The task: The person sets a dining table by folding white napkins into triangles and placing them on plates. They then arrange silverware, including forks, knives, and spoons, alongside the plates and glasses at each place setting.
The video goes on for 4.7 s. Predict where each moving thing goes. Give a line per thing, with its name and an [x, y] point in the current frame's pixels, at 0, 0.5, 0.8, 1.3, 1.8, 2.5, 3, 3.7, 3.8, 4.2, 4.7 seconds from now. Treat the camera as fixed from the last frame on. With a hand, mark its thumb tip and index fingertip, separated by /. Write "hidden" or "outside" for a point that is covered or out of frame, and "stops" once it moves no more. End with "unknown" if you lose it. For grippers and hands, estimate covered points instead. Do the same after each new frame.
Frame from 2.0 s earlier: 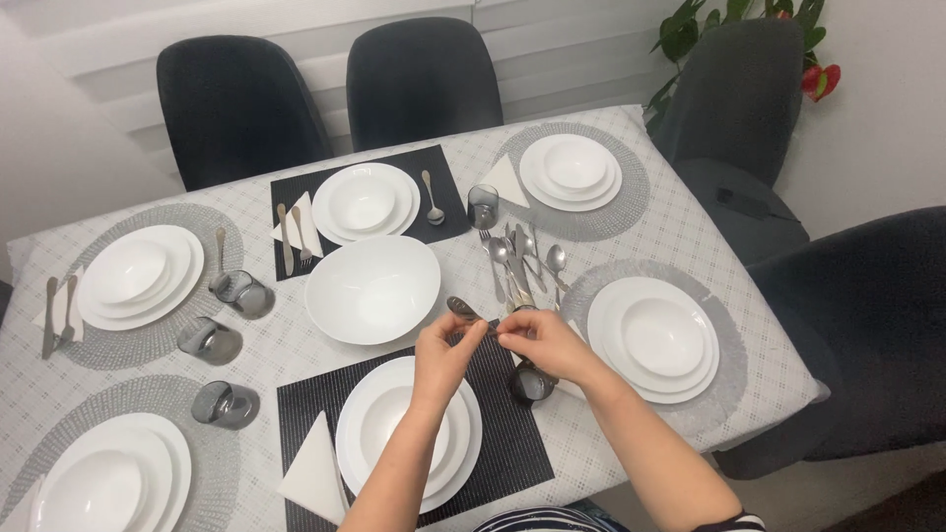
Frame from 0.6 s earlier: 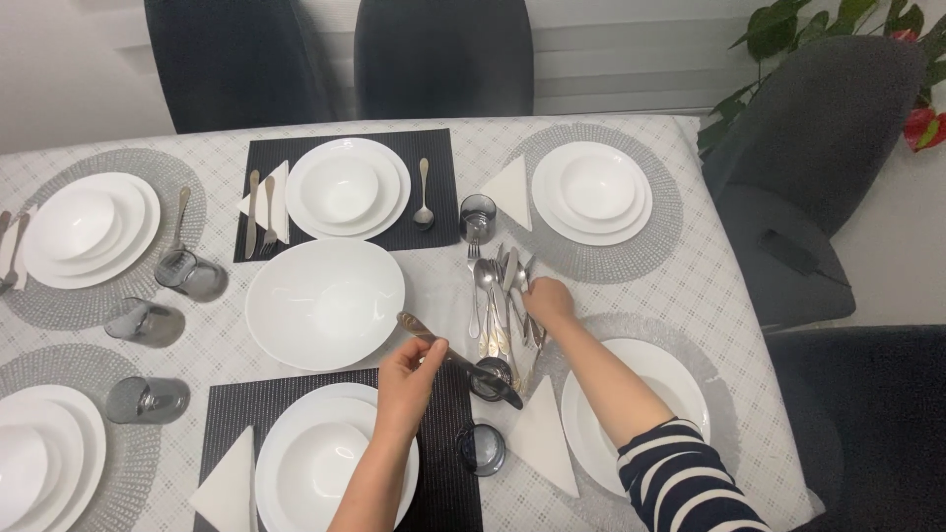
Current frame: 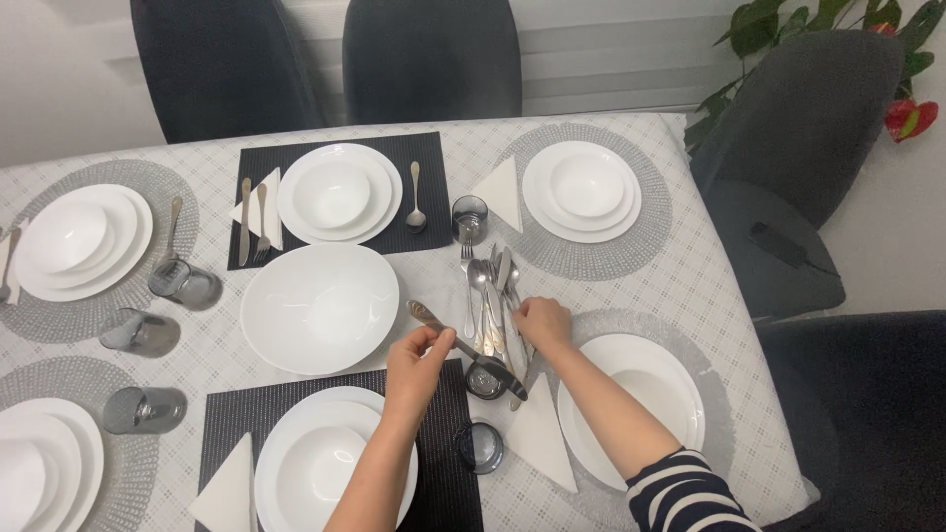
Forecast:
silver table knife: [469, 350] [493, 339] [508, 317] [508, 190] [492, 199] stops
left hand: [449, 331]/[452, 338] [483, 319]/[480, 326] [484, 301]/[486, 303] [420, 313]/[432, 314] [405, 319]/[416, 318] [404, 315]/[415, 314] [404, 315]/[415, 314] [407, 317]/[416, 314] [407, 314]/[415, 310] [427, 309]/[427, 294] [428, 364]/[420, 330]
right hand: [518, 312]/[522, 317] [490, 337]/[486, 327] [498, 315]/[496, 307] [506, 183]/[504, 186] [492, 196]/[491, 198] [492, 194]/[497, 203] [491, 195]/[497, 198] [490, 197]/[495, 201] [497, 197]/[497, 194] [488, 236]/[495, 224] [470, 353]/[475, 320]

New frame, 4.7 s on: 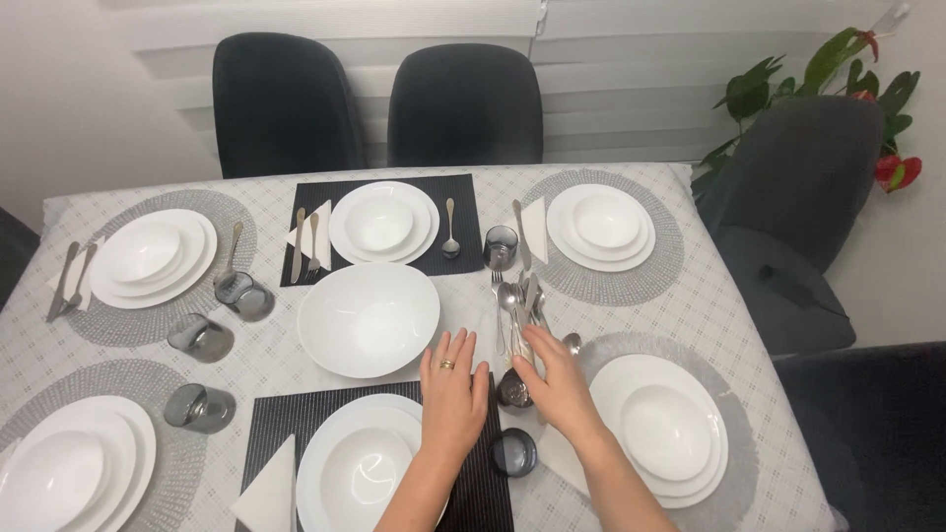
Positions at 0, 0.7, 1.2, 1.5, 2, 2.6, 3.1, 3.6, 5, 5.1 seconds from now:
silver fork: [498, 309] [498, 309] [498, 309] [498, 309] [497, 309] [482, 310] [482, 336] [489, 368] [543, 227] [541, 227]
left hand: [482, 366]/[474, 335] [468, 444]/[457, 399] [477, 424]/[465, 383] [476, 409]/[464, 373] [471, 399]/[454, 366] [454, 399]/[447, 378] [465, 377]/[468, 373] [458, 368]/[464, 374] [429, 365]/[441, 367] [428, 368]/[441, 369]
right hand: [518, 359]/[521, 331] [519, 433]/[530, 400] [540, 370]/[541, 351] [505, 335]/[508, 323] [501, 312]/[499, 314] [481, 314]/[480, 324] [471, 345]/[476, 348] [515, 359]/[508, 351] [548, 225]/[544, 228] [547, 225]/[548, 228]

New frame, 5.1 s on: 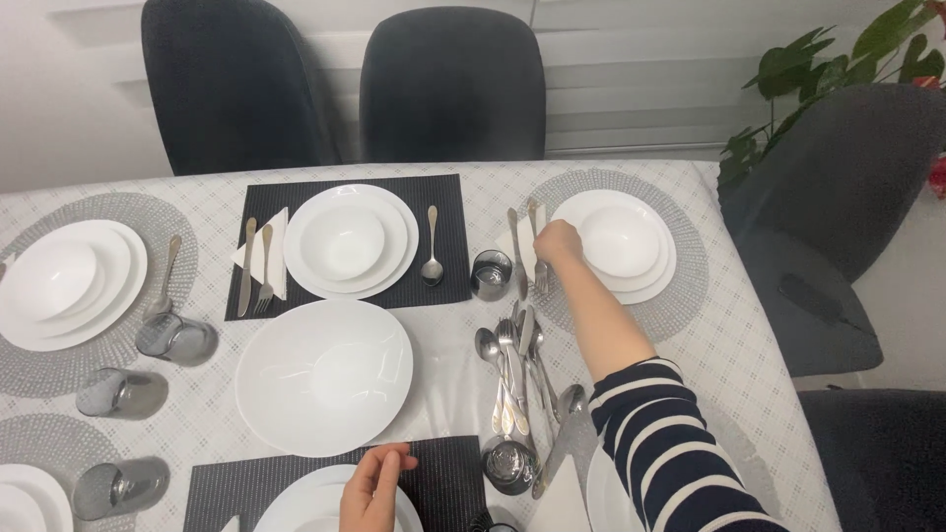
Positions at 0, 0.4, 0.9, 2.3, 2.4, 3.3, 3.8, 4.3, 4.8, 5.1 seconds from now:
silver spoon: [556, 433] [556, 433] [556, 433] [556, 433] [556, 433] [554, 429] [561, 408] [566, 389] [603, 439] [669, 392]
left hand: [392, 456]/[409, 452] [390, 451]/[407, 449] [388, 448]/[404, 445] [406, 480]/[418, 453] [412, 491]/[424, 462] outside outside/[461, 528] outside/[458, 502] outside/[479, 489] [558, 512]/[533, 453]
right hand: [545, 243]/[546, 245] [543, 254]/[542, 247] [546, 239]/[540, 237] [567, 348]/[563, 344] [570, 373]/[565, 368] [561, 433]/[549, 431] [564, 407]/[555, 407] [589, 408]/[584, 403] [595, 438]/[598, 436] [664, 390]/[663, 391]

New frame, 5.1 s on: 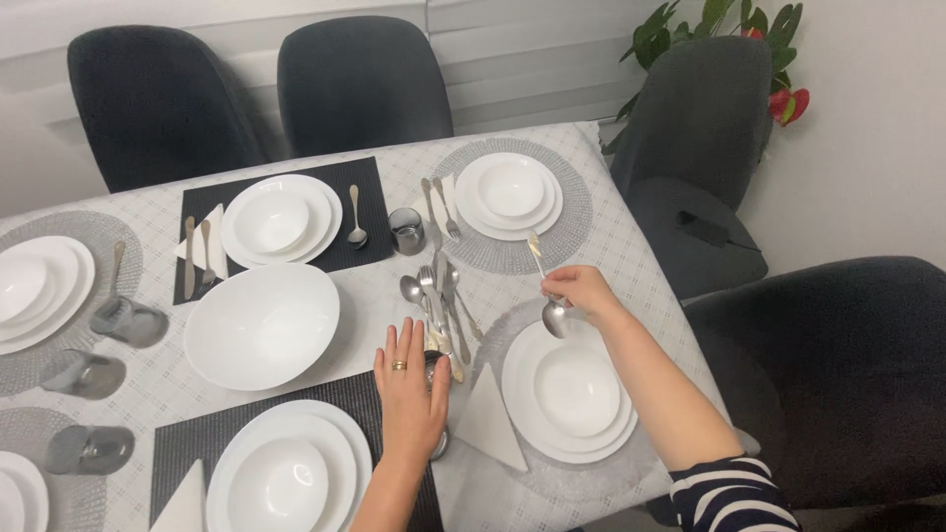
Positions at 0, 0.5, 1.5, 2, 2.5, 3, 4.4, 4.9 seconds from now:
silver spoon: [545, 285] [590, 216] [567, 194] stops
left hand: [442, 362]/[420, 325] [497, 317]/[474, 289] [486, 311]/[460, 293] [484, 310]/[459, 291] [479, 313]/[452, 290] [452, 352]/[423, 325] [399, 421]/[374, 390] [387, 415]/[364, 386]
right hand: [543, 285]/[543, 286] [583, 216]/[586, 214] [567, 194]/[565, 193] [570, 192]/[578, 196] [539, 236]/[543, 217] [509, 314]/[515, 285] [463, 350]/[454, 343] [459, 346]/[464, 344]

